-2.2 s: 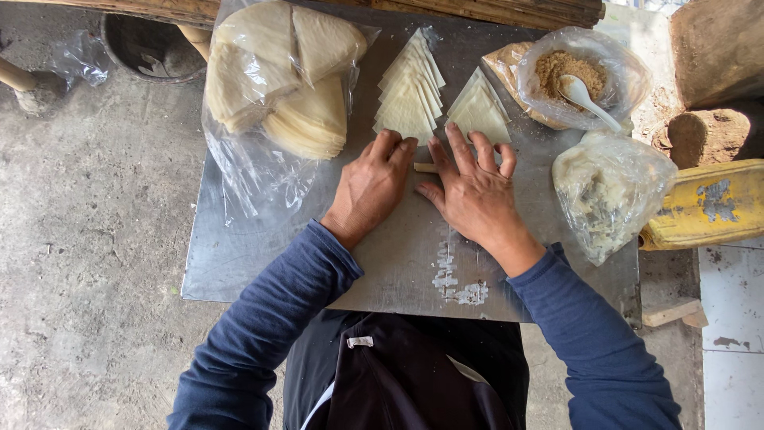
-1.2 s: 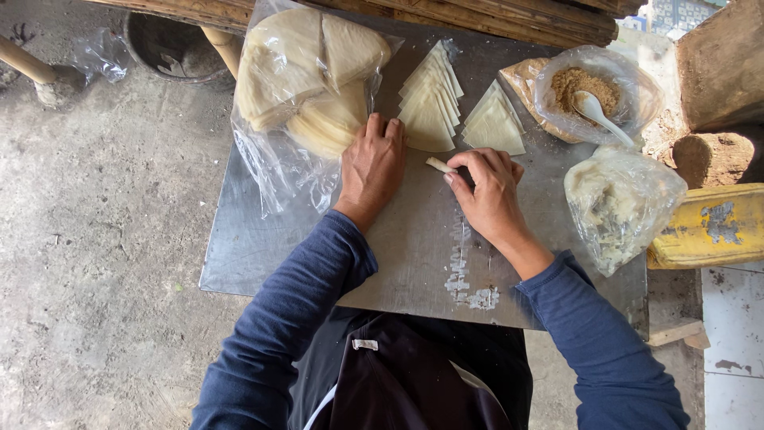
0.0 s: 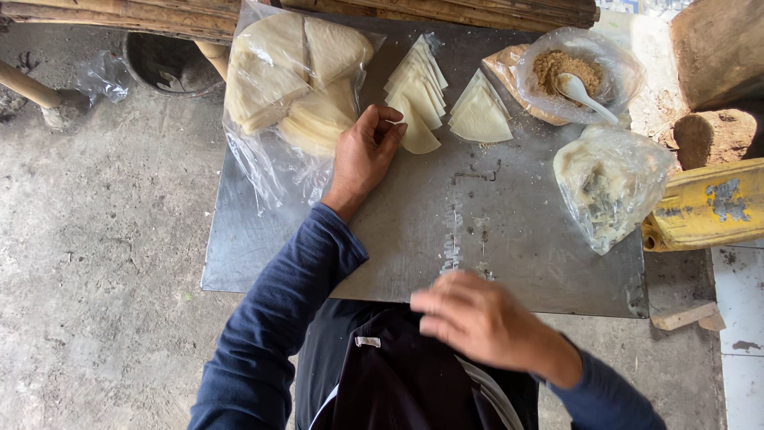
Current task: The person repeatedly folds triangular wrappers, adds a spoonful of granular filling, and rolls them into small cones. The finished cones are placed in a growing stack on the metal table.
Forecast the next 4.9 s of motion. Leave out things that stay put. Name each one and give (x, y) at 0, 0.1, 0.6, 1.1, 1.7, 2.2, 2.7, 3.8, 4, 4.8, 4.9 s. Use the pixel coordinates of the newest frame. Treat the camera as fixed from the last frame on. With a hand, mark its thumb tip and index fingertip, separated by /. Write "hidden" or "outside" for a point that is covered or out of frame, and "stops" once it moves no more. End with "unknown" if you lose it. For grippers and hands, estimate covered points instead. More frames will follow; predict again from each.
triangular pastry wrapper: (415, 129) (421, 134) (455, 140) (436, 150) (440, 172) stops
white plastic spoon: (584, 97) (584, 97) (584, 97) (584, 97) (588, 95) (591, 89) (588, 93) (566, 94) (489, 147) (452, 173) (453, 173)
left hand: (402, 126)/(395, 118) (408, 133)/(401, 124) (413, 130)/(412, 130) (421, 153)/(414, 148) (422, 166)/(416, 164) (422, 171)/(415, 170) (421, 172)/(415, 171) (419, 172)/(411, 167) stops
right hand: (423, 330)/(420, 308) (428, 229)/(437, 203) (469, 130)/(468, 126) (435, 180)/(433, 172) (604, 104)/(613, 98) (605, 105)/(605, 108) (603, 101)/(600, 105) (590, 108)/(579, 117) (516, 153)/(513, 160) (483, 185)/(480, 179) (482, 185)/(480, 180)

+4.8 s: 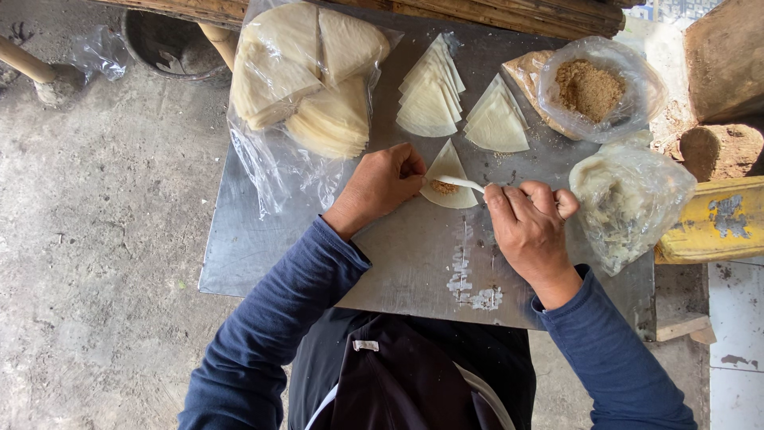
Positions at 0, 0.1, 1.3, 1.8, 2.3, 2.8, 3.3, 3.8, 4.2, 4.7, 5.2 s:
white plastic spoon: (463, 183) (463, 183) (598, 113) stops
left hand: (420, 181)/(417, 173) (421, 181)/(418, 172) (432, 185)/(428, 174) (430, 190)/(429, 178) (432, 189)/(429, 181) (433, 199)/(437, 188) (436, 201)/(438, 188) (435, 198)/(436, 189) (433, 186)/(430, 174) (433, 204)/(431, 189) (430, 186)/(423, 179)
right hand: (492, 194)/(489, 189) (491, 195)/(489, 189) (480, 207)/(470, 192) (464, 197)/(453, 190) (447, 199)/(448, 189) (446, 218)/(447, 197) (444, 211)/(446, 193) (450, 197)/(448, 188) (450, 188)/(452, 181) (444, 196)/(447, 193) (441, 193)/(447, 192)

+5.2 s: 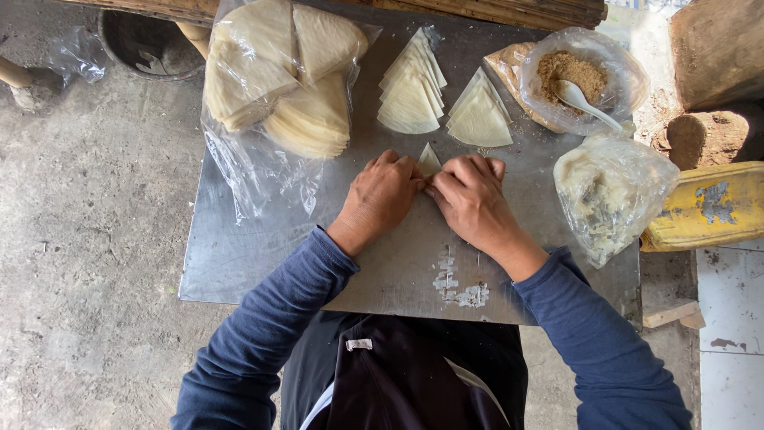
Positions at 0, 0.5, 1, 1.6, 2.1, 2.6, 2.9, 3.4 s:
left hand: (419, 184)/(411, 177) (421, 180)/(416, 170) (419, 179)/(414, 171) (419, 167)/(415, 160) (417, 163)/(416, 153) (416, 181)/(415, 173) (408, 175)/(419, 150) (405, 171)/(416, 148)
right hand: (429, 191)/(435, 190) (431, 186)/(433, 180) (434, 182)/(434, 175) (430, 173)/(432, 169) (432, 168)/(432, 161) (429, 191)/(435, 181) (424, 194)/(433, 162) (424, 211)/(433, 171)

